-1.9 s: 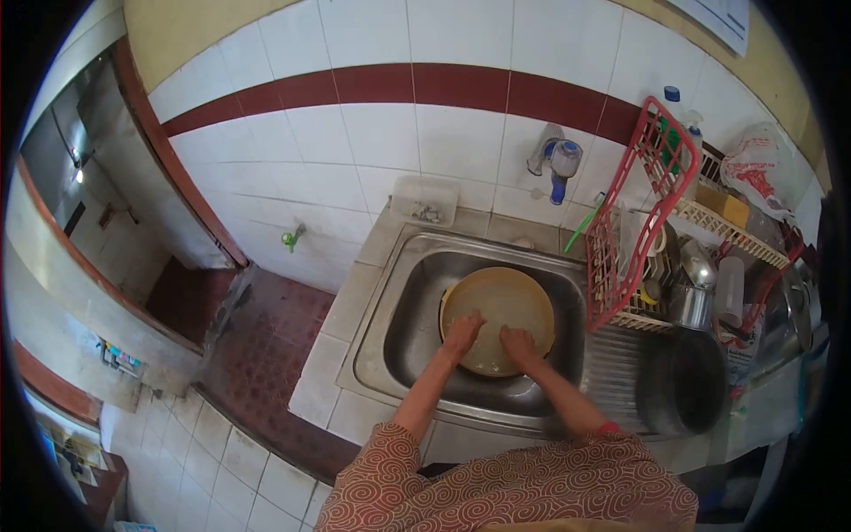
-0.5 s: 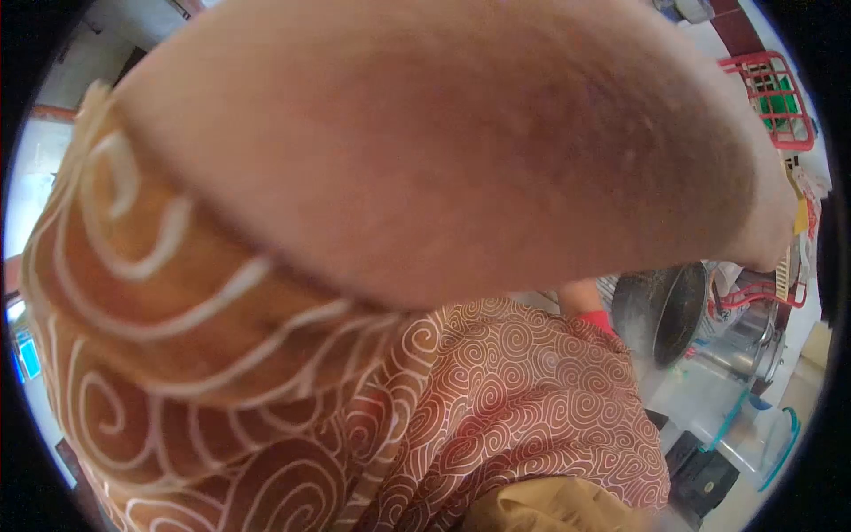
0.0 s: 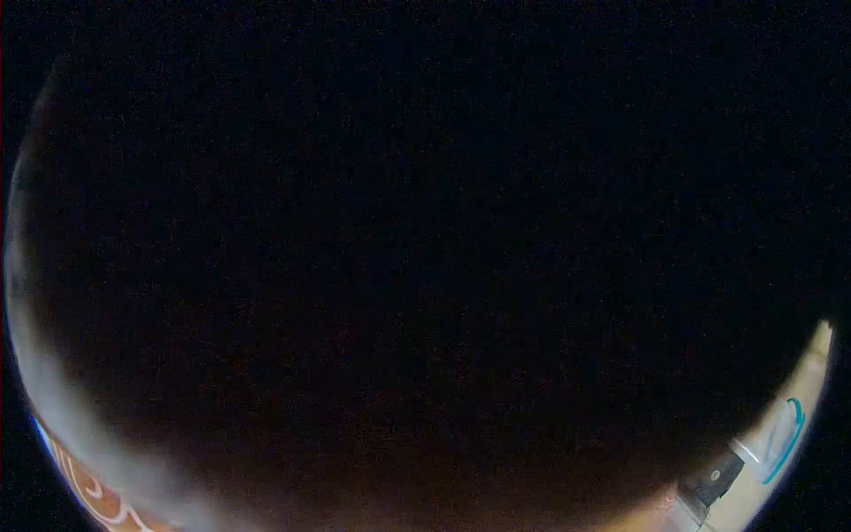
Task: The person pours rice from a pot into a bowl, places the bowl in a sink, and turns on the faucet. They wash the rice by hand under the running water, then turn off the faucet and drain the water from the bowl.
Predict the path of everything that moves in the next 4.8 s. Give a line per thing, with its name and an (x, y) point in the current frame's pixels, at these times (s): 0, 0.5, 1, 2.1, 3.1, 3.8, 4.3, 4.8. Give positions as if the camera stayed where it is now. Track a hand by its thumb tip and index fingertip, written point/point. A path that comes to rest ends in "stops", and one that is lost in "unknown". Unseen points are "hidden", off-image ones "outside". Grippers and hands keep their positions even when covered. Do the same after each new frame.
left hand: (701, 246)/(708, 229) (693, 189)/(697, 174) (408, 121)/(400, 127) (373, 166)/(358, 165) (465, 104)/(471, 88) (459, 118)/(460, 115) (454, 133)/(454, 130) (479, 91)/(474, 79)
right hand: (540, 225)/(544, 218) (526, 164)/(529, 155) (511, 130)/(513, 125) (502, 146)/(504, 132) (502, 118)/(506, 117) (478, 123)/(482, 116) (474, 133)/(471, 134) (502, 105)/(507, 100)

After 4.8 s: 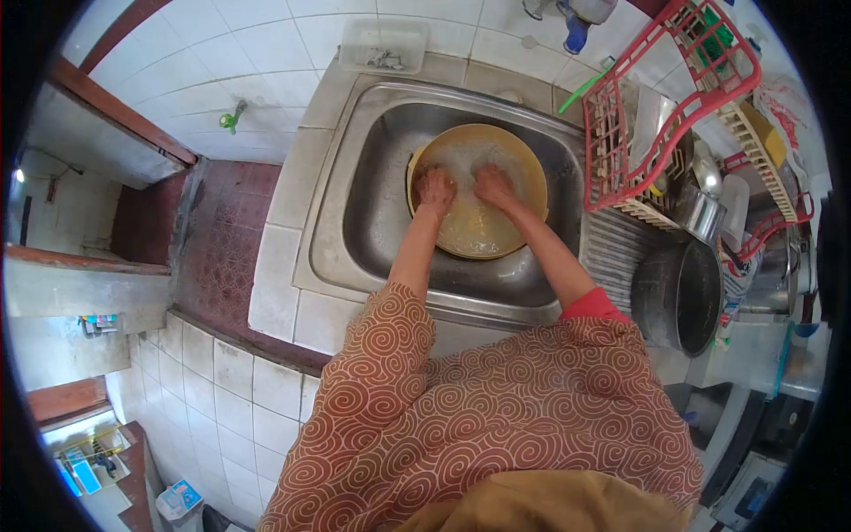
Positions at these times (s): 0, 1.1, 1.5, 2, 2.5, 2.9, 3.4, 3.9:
yellow rice grains: hidden hidden hidden hidden (466, 198) (463, 208) (458, 222) (453, 236)
left hand: (451, 183)/(443, 172) (447, 190)/(447, 184) (445, 202)/(443, 199) (454, 218)/(449, 216) (462, 192)/(454, 197) (446, 171)/(437, 178) (446, 173)/(437, 176) (442, 178)/(438, 174)
right hand: (475, 186)/(479, 178) (473, 213)/(477, 208) (496, 201)/(494, 187) (467, 221)/(464, 216) (469, 189)/(466, 187) (492, 186)/(495, 176) (437, 198)/(435, 186) (462, 232)/(459, 225)

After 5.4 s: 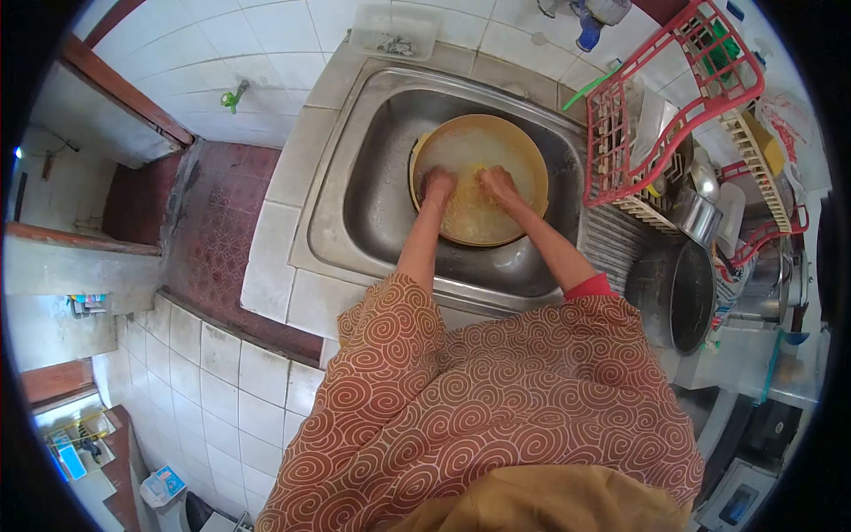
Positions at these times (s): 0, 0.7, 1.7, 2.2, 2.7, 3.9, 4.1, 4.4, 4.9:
yellow rice grains: (468, 189) hidden hidden hidden (466, 204) (456, 222) (455, 225) (470, 215) hidden
left hand: (452, 175)/(445, 177) (447, 160)/(441, 155) (444, 186)/(444, 181) (453, 203)/(445, 200) (459, 176)/(458, 186) (448, 164)/(439, 161) (454, 162)/(448, 153) (468, 174)/(467, 166) (448, 188)/(443, 183)
right hand: (479, 180)/(481, 176) (447, 191)/(445, 178) (488, 193)/(490, 192) (480, 216)/(480, 213) (454, 181)/(452, 183) (445, 222)/(438, 212) (452, 216)/(445, 207) (474, 191)/(477, 189) (489, 210)/(490, 205)

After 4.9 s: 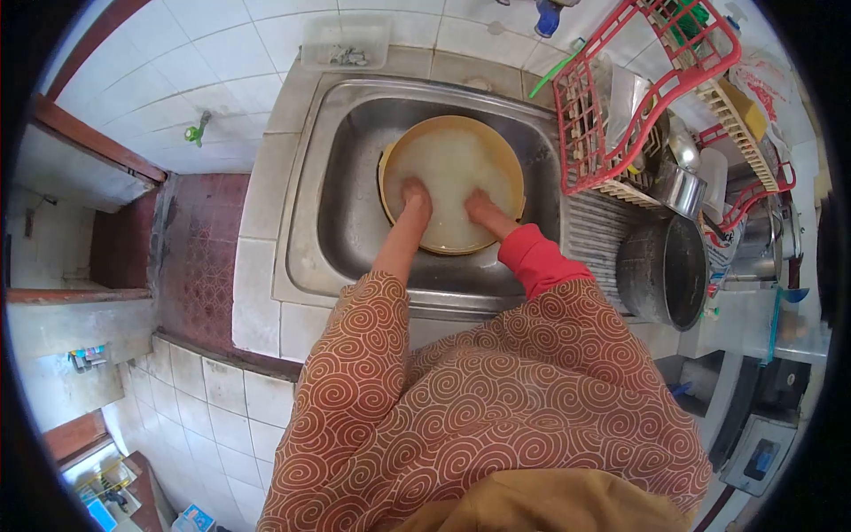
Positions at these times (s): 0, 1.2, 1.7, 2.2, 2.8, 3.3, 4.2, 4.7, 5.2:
left hand: (422, 194)/(417, 189) (430, 172)/(420, 171) (418, 173)/(417, 167) (426, 168)/(424, 158) (418, 202)/(413, 194) (430, 213)/(426, 211) (414, 168)/(408, 165) (413, 170)/(410, 166) (424, 172)/(421, 166)
right hand: (467, 210)/(467, 205) (458, 179)/(464, 171) (427, 220)/(420, 209) (433, 208)/(432, 203) (467, 212)/(468, 207) (429, 193)/(423, 197) (444, 180)/(450, 170) (424, 230)/(409, 217) (445, 191)/(451, 189)

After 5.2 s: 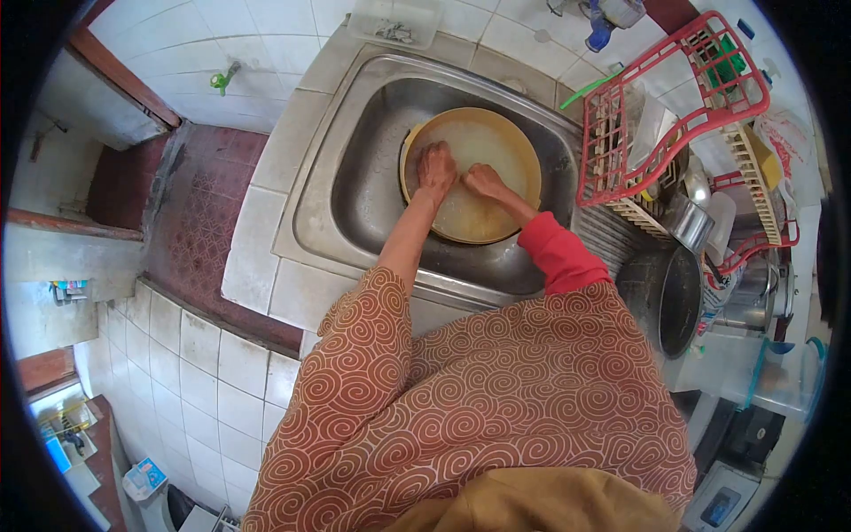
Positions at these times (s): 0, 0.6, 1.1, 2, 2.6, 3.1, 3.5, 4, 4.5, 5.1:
yellow rice grains: hidden hidden (454, 216) (455, 197) (455, 185) (468, 179) hidden hidden hidden hidden
left hand: (447, 158)/(445, 151) (434, 198)/(432, 194) (442, 183)/(440, 180) (440, 202)/(438, 197) (448, 158)/(440, 168) (458, 163)/(452, 154) (449, 178)/(453, 170) (459, 181)/(451, 179) (447, 173)/(447, 169) (427, 162)/(414, 148)
right hand: (463, 180)/(468, 180) (452, 221)/(453, 217) (454, 195)/(462, 194) (464, 215)/(463, 213) (447, 168)/(442, 172) (471, 183)/(479, 160) (476, 204)/(480, 190) (492, 194)/(494, 192) (493, 197)/(492, 191) (526, 151)/(530, 142)

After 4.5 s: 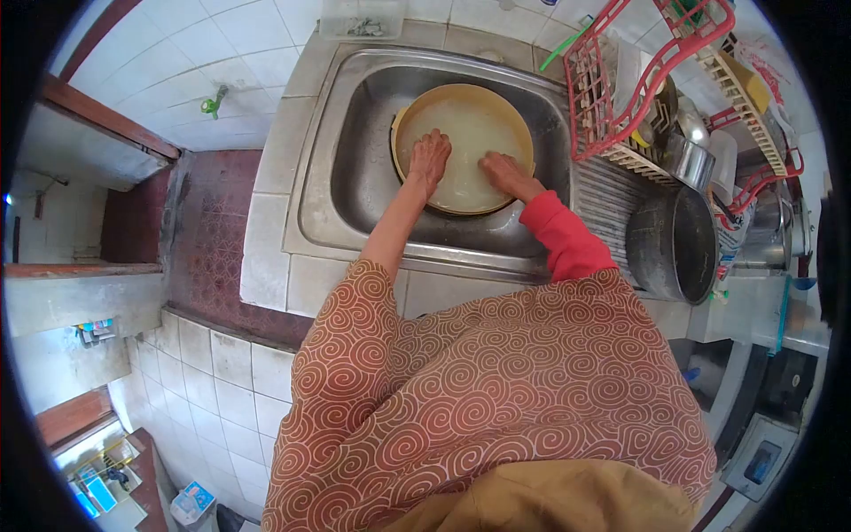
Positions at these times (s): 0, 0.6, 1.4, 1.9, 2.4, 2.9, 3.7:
yellow plastic bowl: (464, 148) (466, 148) (443, 151) (427, 151) (435, 153) (445, 155) (452, 154)
left hand: (439, 150)/(438, 147) (415, 142)/(399, 131) (375, 138)/(373, 129) (365, 120)/(365, 108) (379, 112)/(380, 100) (402, 109)/(401, 98) (421, 105)/(419, 94)
right hand: (488, 167)/(486, 161) (512, 115)/(514, 107) (510, 142)/(510, 138) (490, 166)/(486, 161) (496, 171)/(487, 171) (499, 178)/(489, 173) (501, 181)/(495, 166)

